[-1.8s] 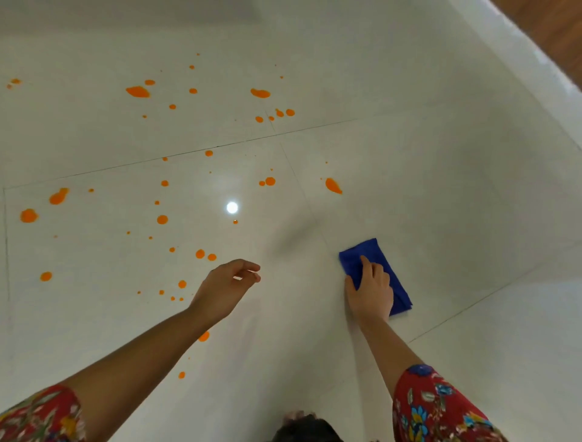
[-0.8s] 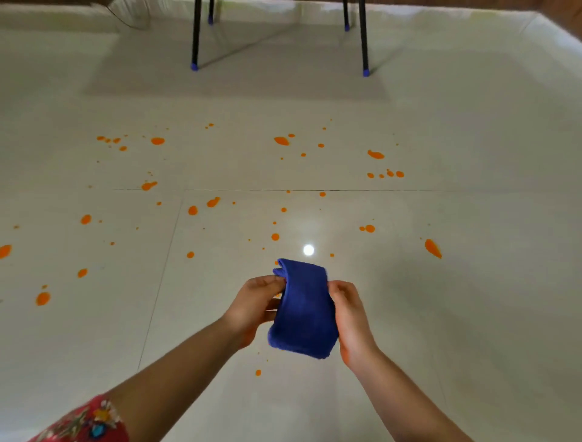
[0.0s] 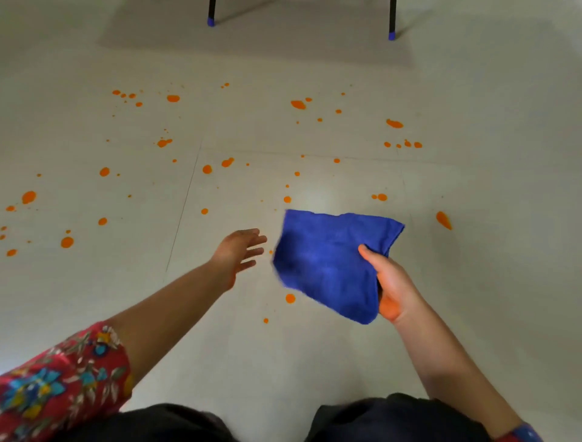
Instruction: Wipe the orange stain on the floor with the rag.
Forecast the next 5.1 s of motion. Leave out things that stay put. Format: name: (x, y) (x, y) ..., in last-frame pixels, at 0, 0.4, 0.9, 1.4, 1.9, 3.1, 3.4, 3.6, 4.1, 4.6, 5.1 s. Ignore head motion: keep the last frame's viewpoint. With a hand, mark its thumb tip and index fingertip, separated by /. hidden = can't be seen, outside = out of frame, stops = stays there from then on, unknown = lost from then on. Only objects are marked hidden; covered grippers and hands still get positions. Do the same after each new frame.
blue rag: (335, 262) (344, 300) (347, 316) (320, 283) (279, 309) (289, 290) (319, 257) (268, 280) (255, 231) (239, 218) (252, 243)
left hand: (256, 234)/(264, 232) (236, 292)/(241, 284) (223, 321)/(208, 283) (227, 320)/(209, 280) (213, 309)/(205, 280) (231, 273)/(216, 241) (232, 271)/(216, 240) (229, 270)/(216, 241) (172, 268)/(147, 247) (170, 267)/(149, 247) (172, 280)/(155, 247)
right hand: (358, 243)/(344, 241) (327, 334)/(331, 309) (331, 308)/(336, 290) (304, 277)/(310, 254) (262, 313)/(251, 291) (272, 287)/(272, 263) (305, 249)/(313, 230) (251, 281)/(245, 259) (239, 227)/(241, 211) (220, 217)/(221, 200) (233, 238)/(232, 218)

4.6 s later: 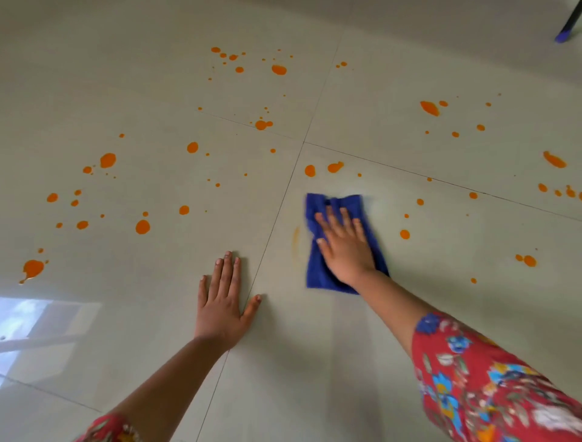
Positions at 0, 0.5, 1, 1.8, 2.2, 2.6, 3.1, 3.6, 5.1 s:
blue rag: (343, 244) (356, 283) (318, 240) (253, 254) (208, 288) (108, 330) (69, 333) (80, 278) (129, 165)
left hand: (257, 293)/(234, 258) (256, 309)/(239, 257) (230, 312)/(229, 266) (170, 276)/(153, 242) (105, 297)/(85, 264) outside outside outside (50, 237)/(37, 216)
right hand: (319, 237)/(321, 213) (333, 270)/(333, 241) (292, 238)/(295, 217) (232, 274)/(217, 251) (193, 313)/(166, 297) (80, 356)/(59, 338) (36, 362)/(13, 343) (48, 297)/(34, 277) (98, 171)/(105, 154)

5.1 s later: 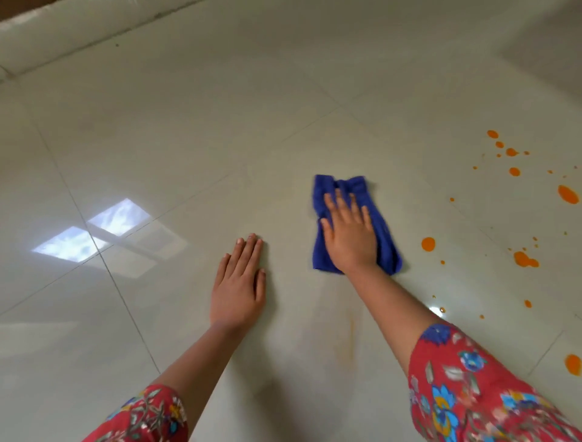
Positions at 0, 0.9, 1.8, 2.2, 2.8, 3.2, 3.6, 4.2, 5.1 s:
blue rag: (353, 226) (378, 214) (336, 287) (310, 287) (324, 283) (333, 364) (395, 359) (460, 329) (435, 366)
left hand: (260, 270)/(258, 239) (268, 274)/(269, 245) (267, 272)/(269, 244) (213, 287)/(211, 256) (204, 292)/(203, 263) (231, 290)/(236, 263) (315, 289)/(319, 258) (335, 303)/(341, 272) (344, 312)/(345, 277)
right hand: (325, 220)/(333, 199) (354, 205)/(364, 185) (308, 286)/(305, 256) (282, 289)/(277, 261) (297, 290)/(291, 260) (305, 369)/(293, 331) (363, 358)/(360, 319) (428, 315)/(439, 287) (400, 357)/(402, 318)

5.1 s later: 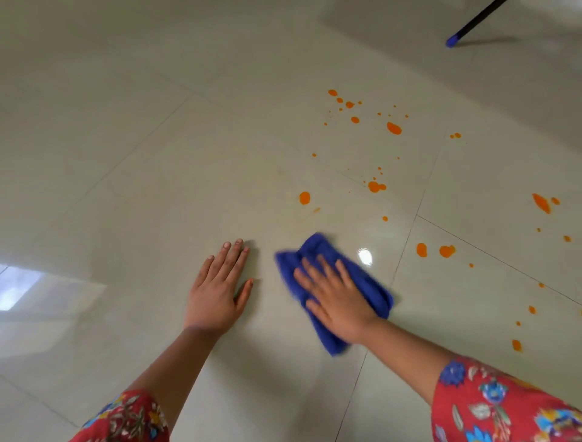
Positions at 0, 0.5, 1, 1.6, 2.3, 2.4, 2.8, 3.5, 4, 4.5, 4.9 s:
blue rag: (334, 292) (457, 306) (550, 353) (461, 317) (458, 297) (475, 289) (462, 309) (409, 288) (449, 334) (509, 348) (481, 294)
left hand: (248, 280)/(243, 250) (365, 284)/(358, 248) (450, 296)/(445, 281) (411, 289)/(403, 257) (402, 280)/(385, 250) (398, 280)/(384, 250) (384, 274)/(362, 245) (368, 277)/(355, 254) (415, 279)/(406, 254) (452, 295)/(448, 264) (450, 293)/(444, 267)
right hand: (307, 297)/(301, 266) (462, 275)/(439, 265) outside/(551, 323) (455, 321)/(446, 299) (438, 298)/(435, 275) (456, 273)/(457, 255) (442, 295)/(437, 270) (393, 276)/(387, 253) (430, 320)/(424, 292) (489, 328)/(489, 304) (471, 275)/(467, 255)

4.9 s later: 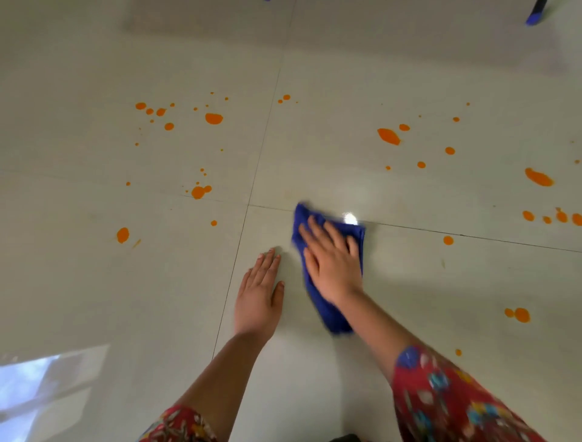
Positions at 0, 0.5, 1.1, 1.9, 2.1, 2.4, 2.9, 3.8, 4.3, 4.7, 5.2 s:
blue rag: (328, 263) (315, 264) (340, 325) (384, 298) (379, 338) (385, 329) (469, 332) (494, 358) (516, 306) (543, 301) (532, 281)
left hand: (279, 280)/(277, 252) (258, 276)/(262, 256) (305, 293)/(305, 295) (397, 254)/(396, 264) (326, 240)/(353, 283) (342, 295)/(348, 259) (422, 290)/(438, 287) (388, 302)/(385, 264) (398, 283)/(394, 250) (391, 269)/(386, 233) (389, 264)/(385, 231)
right hand: (310, 249)/(308, 227) (296, 253)/(293, 233) (344, 283)/(353, 287) (428, 301)/(394, 274) (425, 299)/(391, 296) (414, 320)/(402, 304) (519, 361)/(513, 348) (472, 339)/(485, 313) (502, 289)/(519, 270) (525, 276)/(548, 261) (516, 260)/(525, 240)

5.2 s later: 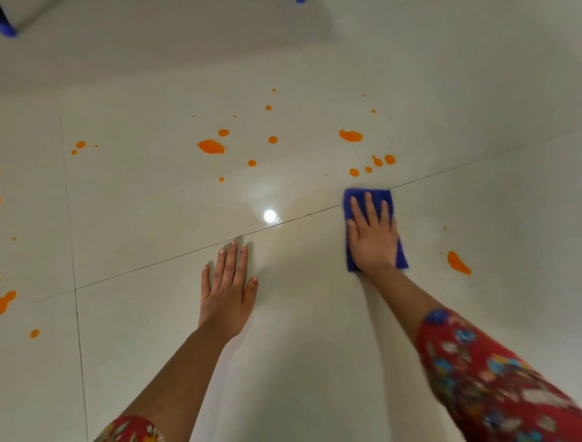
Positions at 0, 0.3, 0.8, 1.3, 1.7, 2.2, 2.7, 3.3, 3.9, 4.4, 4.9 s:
blue rag: (373, 230) (318, 281) (321, 294) (419, 313) (466, 319) (465, 301) (448, 306) (479, 313) (425, 223) (367, 239) (327, 247)
left hand: (250, 278)/(239, 246) (234, 275)/(220, 243) (222, 277)/(206, 247) (331, 275)/(320, 238) (334, 280)/(321, 241) (333, 281)/(322, 241) (333, 281)/(322, 241) (333, 281)/(323, 241) (331, 276)/(319, 239) (256, 299)/(240, 264) (232, 303)/(220, 271)
right hand: (354, 219)/(357, 196) (298, 284)/(287, 259) (299, 297)/(289, 269) (401, 299)/(408, 274) (453, 298)/(469, 286) (447, 285)/(459, 268) (427, 294)/(434, 272) (461, 296)/(472, 279) (405, 213)/(413, 193) (343, 232)/(345, 210) (301, 244)/(303, 221)

